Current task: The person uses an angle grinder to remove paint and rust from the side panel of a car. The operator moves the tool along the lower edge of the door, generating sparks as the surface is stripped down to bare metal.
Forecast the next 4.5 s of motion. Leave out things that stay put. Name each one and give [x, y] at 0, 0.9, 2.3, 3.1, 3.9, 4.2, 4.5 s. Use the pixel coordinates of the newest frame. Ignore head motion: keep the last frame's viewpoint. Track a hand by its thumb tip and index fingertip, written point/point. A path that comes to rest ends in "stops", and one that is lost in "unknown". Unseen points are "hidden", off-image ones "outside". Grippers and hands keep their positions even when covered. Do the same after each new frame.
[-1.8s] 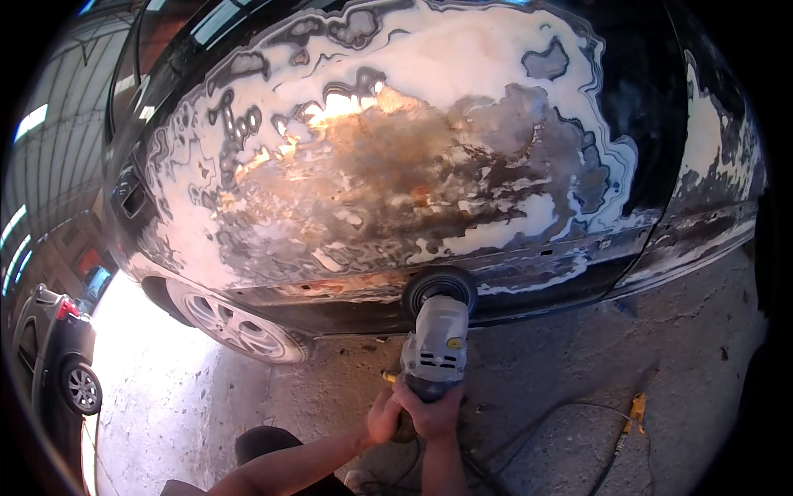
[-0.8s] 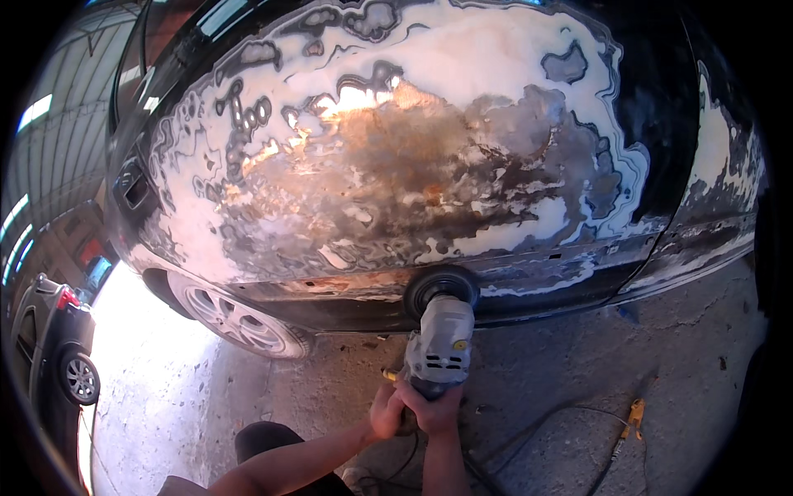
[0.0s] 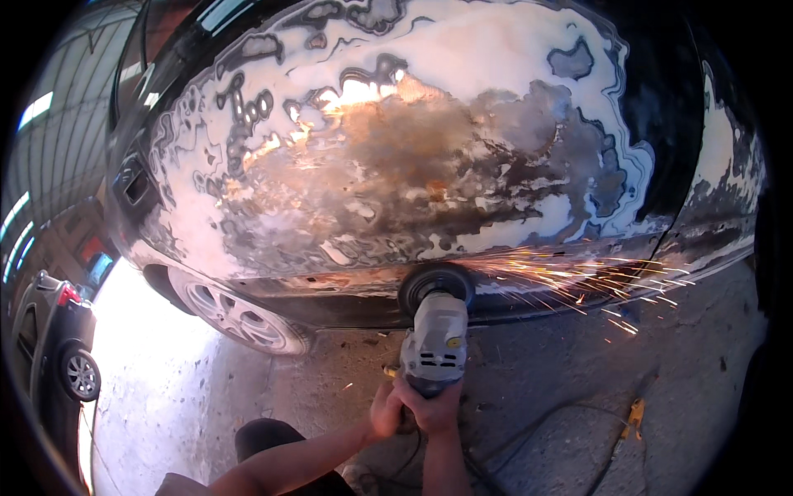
grey angle grinder: [437, 337] [429, 338] [464, 333] [445, 333] stops
left hand: [408, 398]/[414, 388] [404, 397]/[415, 383] [422, 390]/[430, 377] [410, 386]/[422, 380] stops
right hand: [400, 381]/[411, 364] [389, 383]/[401, 364] [421, 377]/[433, 361] [411, 379]/[424, 363] stops

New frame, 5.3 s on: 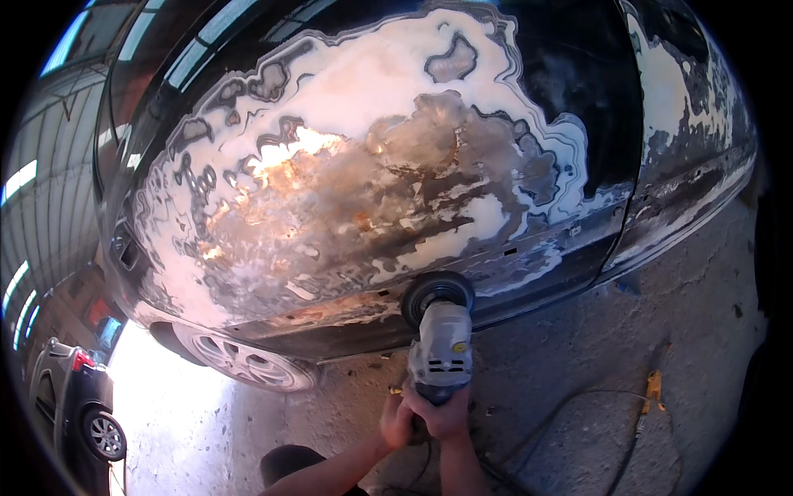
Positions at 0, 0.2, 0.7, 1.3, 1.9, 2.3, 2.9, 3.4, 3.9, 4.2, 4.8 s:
grey angle grinder: [442, 343] [452, 340] [447, 339] [466, 332] [459, 332] [482, 323] [486, 320] [456, 326] [465, 329] [478, 329] [500, 315]
left hand: [412, 399]/[426, 384] [413, 395]/[429, 386] [413, 395]/[425, 391] [420, 386]/[436, 382] [422, 388]/[431, 392] [433, 380]/[437, 386] [443, 376]/[445, 378] [426, 386]/[433, 388] [428, 388]/[431, 388] [438, 386]/[436, 384] [445, 371]/[450, 375]
right hand: [409, 391]/[426, 365] [414, 390]/[428, 364] [415, 388]/[431, 363] [424, 383]/[436, 362] [425, 380]/[440, 360] [438, 375]/[453, 352] [446, 375]/[462, 349] [423, 384]/[445, 348] [429, 383]/[447, 353] [442, 377]/[462, 351] [457, 366]/[469, 350]

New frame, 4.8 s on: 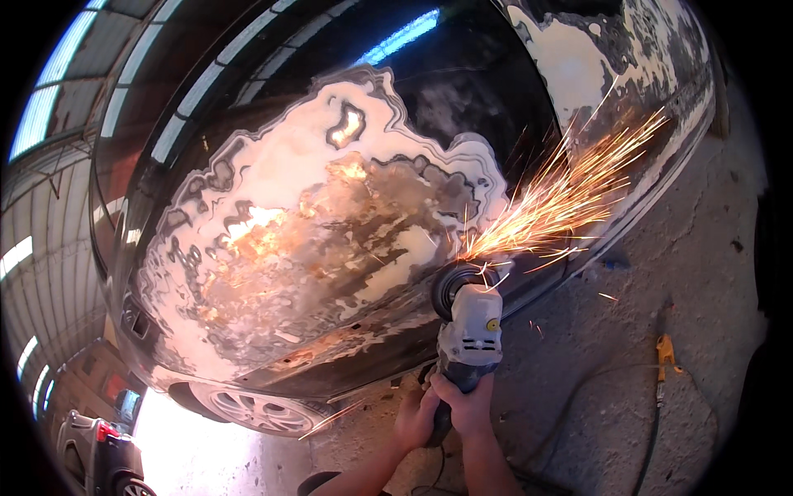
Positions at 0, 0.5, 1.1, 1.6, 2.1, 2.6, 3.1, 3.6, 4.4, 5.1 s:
grey angle grinder: [472, 326] [461, 330] [433, 347] [419, 356] [424, 353] [416, 357] [396, 370] [409, 362] [388, 373] [449, 334]
left hand: [432, 387]/[441, 390] [423, 393]/[434, 397] [409, 407]/[432, 399] [416, 418]/[418, 408] [407, 413]/[421, 413] [402, 421]/[414, 406] [392, 421]/[407, 408] [398, 420]/[410, 405] [391, 422]/[405, 406] [416, 395]/[433, 387]
right hand: [434, 379]/[445, 363] [428, 382]/[437, 369] [409, 402]/[421, 384] [399, 410]/[408, 385] [399, 408]/[411, 379] [393, 413]/[402, 387] [381, 420]/[391, 398] [387, 412]/[399, 392] [376, 420]/[392, 397] [420, 388]/[435, 371]

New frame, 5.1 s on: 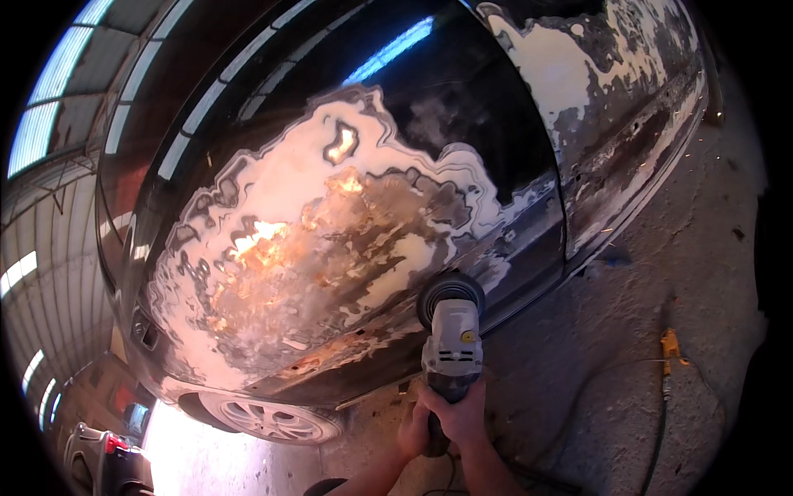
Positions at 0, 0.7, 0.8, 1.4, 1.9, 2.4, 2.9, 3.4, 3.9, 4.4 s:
grey angle grinder: [452, 337] [501, 297] [509, 289] [502, 294] [489, 303] [476, 315] [474, 316] [464, 325] stops
left hand: [422, 397]/[439, 389] [454, 360]/[468, 364] [459, 355]/[473, 361] [456, 364]/[466, 371] [449, 378]/[452, 378] [438, 386]/[436, 389] [438, 386]/[435, 381] [435, 391]/[434, 393] [429, 394]/[428, 399] [431, 392]/[434, 396]
right hand: [424, 390]/[439, 373] [465, 350]/[477, 343] [472, 342]/[480, 338] [459, 351]/[467, 346] [447, 361]/[457, 352] [442, 367]/[446, 358] [440, 368]/[443, 364] [432, 377]/[438, 368] [425, 385]/[439, 362] [425, 383]/[445, 355]

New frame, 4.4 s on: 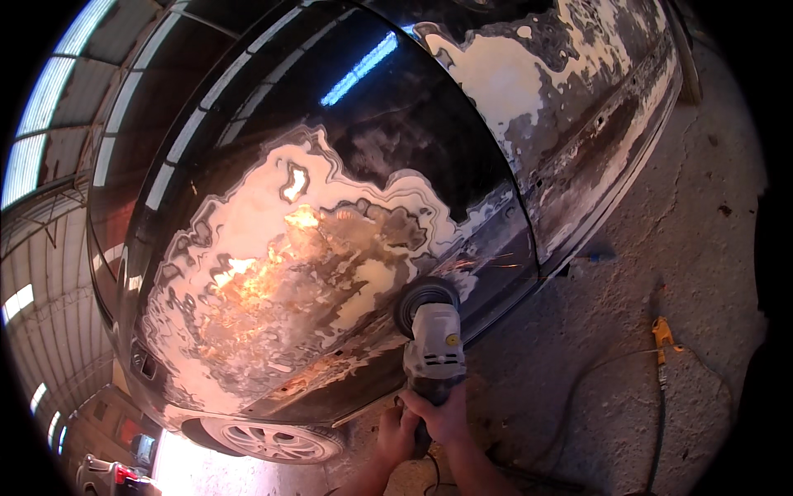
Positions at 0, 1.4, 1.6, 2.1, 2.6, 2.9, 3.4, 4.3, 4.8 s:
grey angle grinder: [435, 341] [460, 323] [462, 323] [461, 317] [496, 288] [490, 292] [488, 291] [462, 325] [477, 301]
left hand: [413, 405]/[419, 408] [432, 390]/[435, 392] [432, 392]/[433, 392] [429, 387]/[439, 390] [454, 365]/[461, 377] [452, 373]/[455, 376] [454, 376]/[456, 379] [441, 393]/[447, 386] [443, 378]/[449, 377]
right hand: [406, 397]/[424, 369] [430, 372]/[437, 367] [428, 376]/[436, 368] [428, 373]/[437, 366] [456, 344]/[461, 345] [451, 350]/[457, 351] [449, 351]/[455, 349] [435, 372]/[447, 359] [441, 355]/[448, 343]

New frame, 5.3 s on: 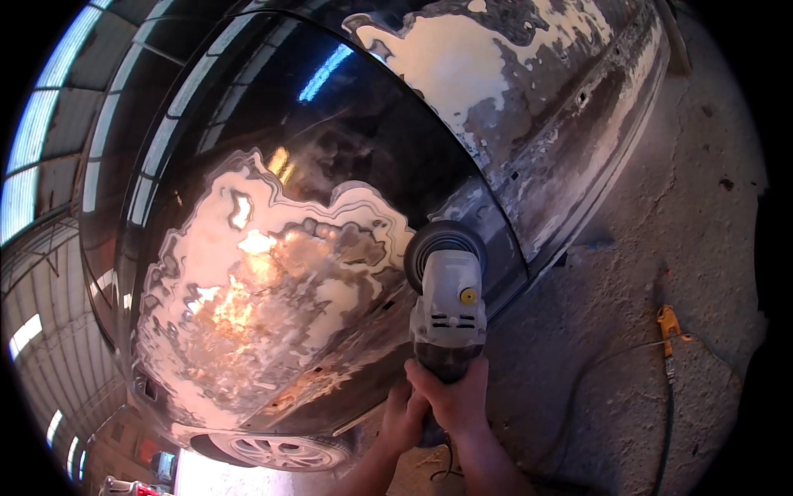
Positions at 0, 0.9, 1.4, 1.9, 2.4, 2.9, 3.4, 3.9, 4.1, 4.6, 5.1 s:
grey angle grinder: [450, 300] [452, 331] [441, 329] [444, 332] [444, 323] [465, 301] [405, 364] [401, 370] [406, 369] [404, 382] [380, 401]
left hand: [425, 386]/[436, 382] [432, 410]/[438, 410] [426, 410]/[429, 402] [429, 410]/[432, 407] [424, 405]/[436, 401] [435, 388]/[447, 392] [398, 432]/[415, 427] [404, 439]/[407, 428] [405, 447]/[406, 431] [404, 448]/[412, 448] [392, 457]/[405, 455]
right hand: [414, 366]/[425, 352] [419, 394]/[432, 384] [411, 394]/[422, 378] [415, 392]/[425, 380] [416, 386]/[426, 379] [425, 369]/[437, 363] [383, 420]/[398, 404] [378, 424]/[389, 415] [378, 423]/[388, 415] [374, 436]/[387, 419] [364, 450]/[372, 430]

